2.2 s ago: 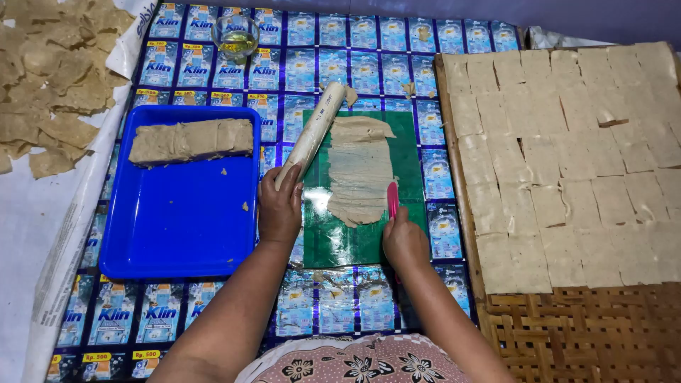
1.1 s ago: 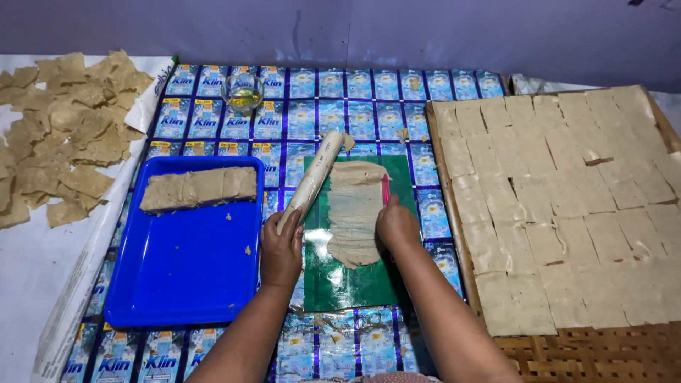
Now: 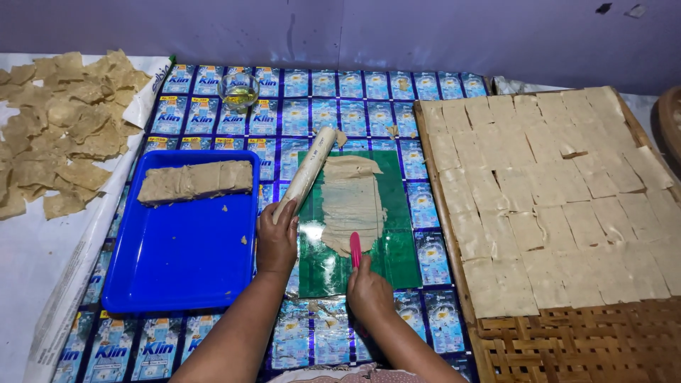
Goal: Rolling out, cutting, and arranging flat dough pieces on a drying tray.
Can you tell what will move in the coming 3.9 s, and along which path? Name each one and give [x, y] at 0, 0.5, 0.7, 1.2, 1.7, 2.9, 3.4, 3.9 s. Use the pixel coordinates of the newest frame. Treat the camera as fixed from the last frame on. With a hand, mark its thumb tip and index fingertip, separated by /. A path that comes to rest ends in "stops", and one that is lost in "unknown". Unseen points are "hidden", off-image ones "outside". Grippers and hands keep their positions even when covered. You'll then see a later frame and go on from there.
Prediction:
pink spatula: [356, 255] [354, 245] [354, 237] [354, 214] [359, 195] [378, 178] [401, 183] [405, 212]
right hand: [354, 271]/[363, 263] [352, 261]/[361, 254] [353, 251]/[363, 245] [354, 228]/[362, 222] [359, 203]/[367, 200] [377, 184]/[379, 179] [399, 184]/[406, 186] [405, 214]/[411, 213]

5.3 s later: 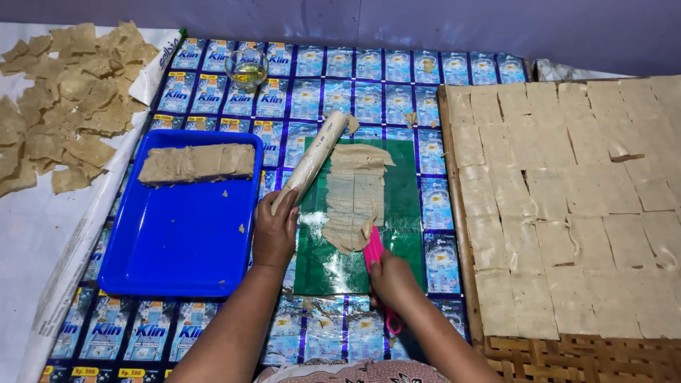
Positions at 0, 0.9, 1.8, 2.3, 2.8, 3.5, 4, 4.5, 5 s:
pink spatula: [376, 259] [396, 190] [396, 227] [403, 204] [408, 198] [438, 202] stops
rectangular cut dough piece: [368, 197] [368, 197] [368, 197] [377, 188] [364, 176] [370, 212] [402, 249] [438, 286] [507, 308]
small dough scrap: [367, 230] [317, 211] stops
left hand: [297, 210]/[296, 189] [303, 211]/[309, 199] [307, 212]/[302, 188] [389, 223]/[371, 181] [359, 178]/[362, 172] [356, 194]/[374, 199] [385, 218]/[407, 235] [433, 261]/[439, 278] [493, 286]/[501, 264]
right hand: [372, 263]/[374, 268] [394, 201]/[401, 196] [403, 244]/[397, 228] [410, 219]/[405, 209] [420, 212]/[417, 203] [416, 192]/[389, 198] [438, 222]/[406, 228] [472, 282]/[464, 280] [532, 332]/[531, 322]

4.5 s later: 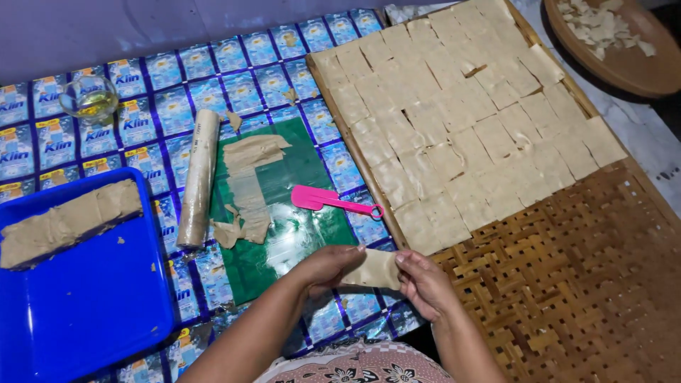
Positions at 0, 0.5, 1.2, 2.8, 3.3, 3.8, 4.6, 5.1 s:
pink spatula: [332, 202] [332, 202] [332, 202] [332, 202] [332, 202] [332, 202] [351, 200] [314, 254]
rectangular cut dough piece: [373, 269] [435, 267] [449, 270] [434, 254] stops
woven bamboo drying tray: [511, 197] [511, 197] [511, 197] [486, 210] [494, 193] [510, 195] [493, 186] [493, 186]
left hand: [363, 249]/[372, 261] [418, 253]/[420, 231] [433, 246]/[432, 234] unknown
right hand: [400, 256]/[393, 257] [457, 282]/[454, 273] [469, 293]/[468, 278] [640, 183]/[647, 187] [638, 173]/[649, 178] [638, 174]/[646, 172] [372, 211]/[360, 196] [341, 261]/[327, 253]

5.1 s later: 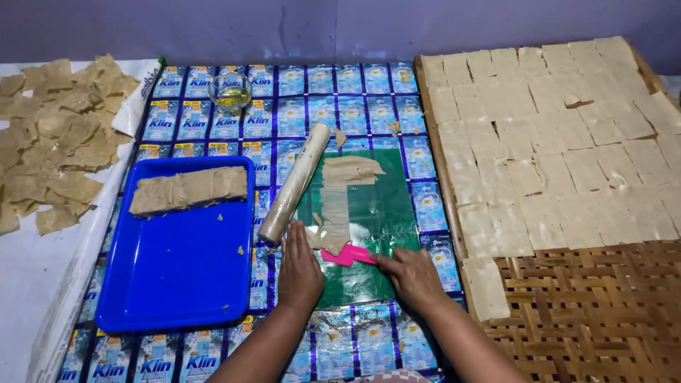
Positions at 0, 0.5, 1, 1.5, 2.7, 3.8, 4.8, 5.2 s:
pink spatula: [359, 255] [371, 187] [327, 203] [348, 181] [361, 174] [418, 204] stops
rolled dough sheet: [339, 193] [343, 171] [348, 170] [354, 169] [348, 172] stops
small dough scrap: [315, 238] [315, 238] [315, 238] [304, 230] hidden hidden hidden hidden
left hand: [310, 252]/[298, 224] [310, 250]/[302, 222] [309, 249]/[303, 222] [303, 248]/[307, 234] [341, 174]/[334, 141] [330, 164]/[331, 142] [329, 201]/[342, 173] [337, 197]/[343, 171]
right hand: [383, 270]/[370, 259] [387, 199]/[386, 201] [342, 240]/[339, 210] [351, 204]/[354, 188] [367, 215]/[364, 186] [354, 148]/[357, 142] [350, 193]/[348, 173] [350, 194]/[349, 172]

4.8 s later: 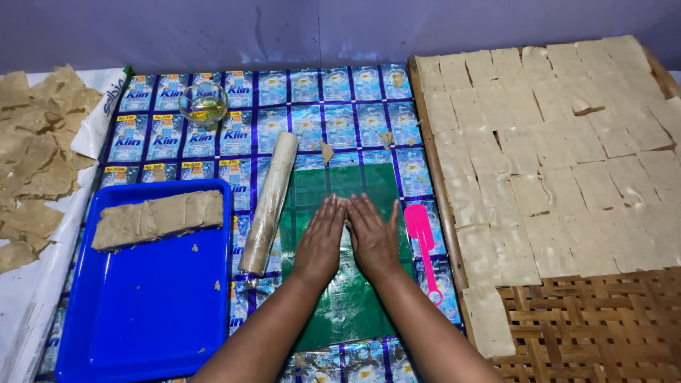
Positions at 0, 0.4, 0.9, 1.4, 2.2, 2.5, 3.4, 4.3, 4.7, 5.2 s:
plastic-wrapped rolling pin: [269, 203] [269, 203] [269, 203] [278, 209] [336, 228] [339, 201] [337, 213] [336, 215] [342, 246] [337, 207]
rolled dough sheet: [346, 205] [346, 199] [340, 232] stops
left hand: [329, 231]/[342, 201] [338, 226]/[343, 198] [330, 245]/[328, 212] [285, 248]/[256, 219] [317, 248]/[318, 213] [320, 186]/[313, 191] [312, 195]/[306, 178] [311, 203]/[305, 182] [314, 245]/[308, 220] [306, 181]/[297, 155]
right hand: [351, 223]/[348, 202] [351, 223]/[349, 200] [368, 226]/[370, 202] [378, 276]/[374, 258] [370, 195]/[382, 204] [370, 174]/[380, 191] [362, 189]/[367, 162] [359, 198]/[371, 169] [367, 245]/[384, 208] [358, 176]/[369, 144]

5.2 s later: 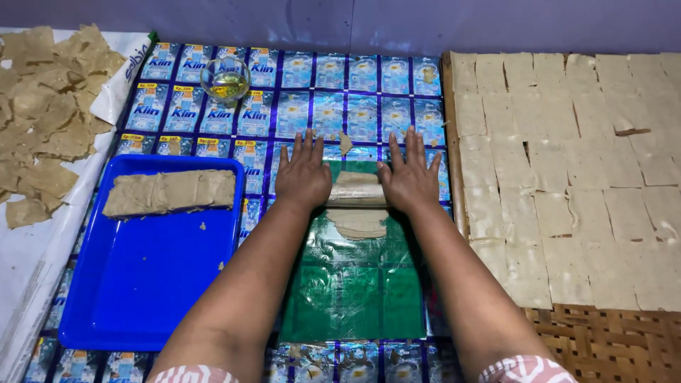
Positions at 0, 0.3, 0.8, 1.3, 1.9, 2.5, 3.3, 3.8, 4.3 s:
plastic-wrapped rolling pin: [354, 194] [355, 196] [359, 229] [360, 210] [360, 227] [351, 256] [358, 189] [344, 183] [345, 187]
left hand: [326, 164]/[320, 137] [327, 177]/[322, 152] [331, 237]/[328, 209] [337, 198]/[330, 177] [334, 203]/[329, 196] [334, 233]/[328, 204] [333, 171]/[335, 150] [325, 170]/[322, 147] [321, 166]/[319, 134]
right hand: [379, 164]/[394, 134] [377, 176]/[391, 147] [384, 239]/[404, 205] [384, 199]/[402, 171] [390, 210]/[396, 192] [382, 283]/[382, 243] [391, 210]/[389, 179] [376, 202]/[374, 168] [378, 158]/[385, 133]

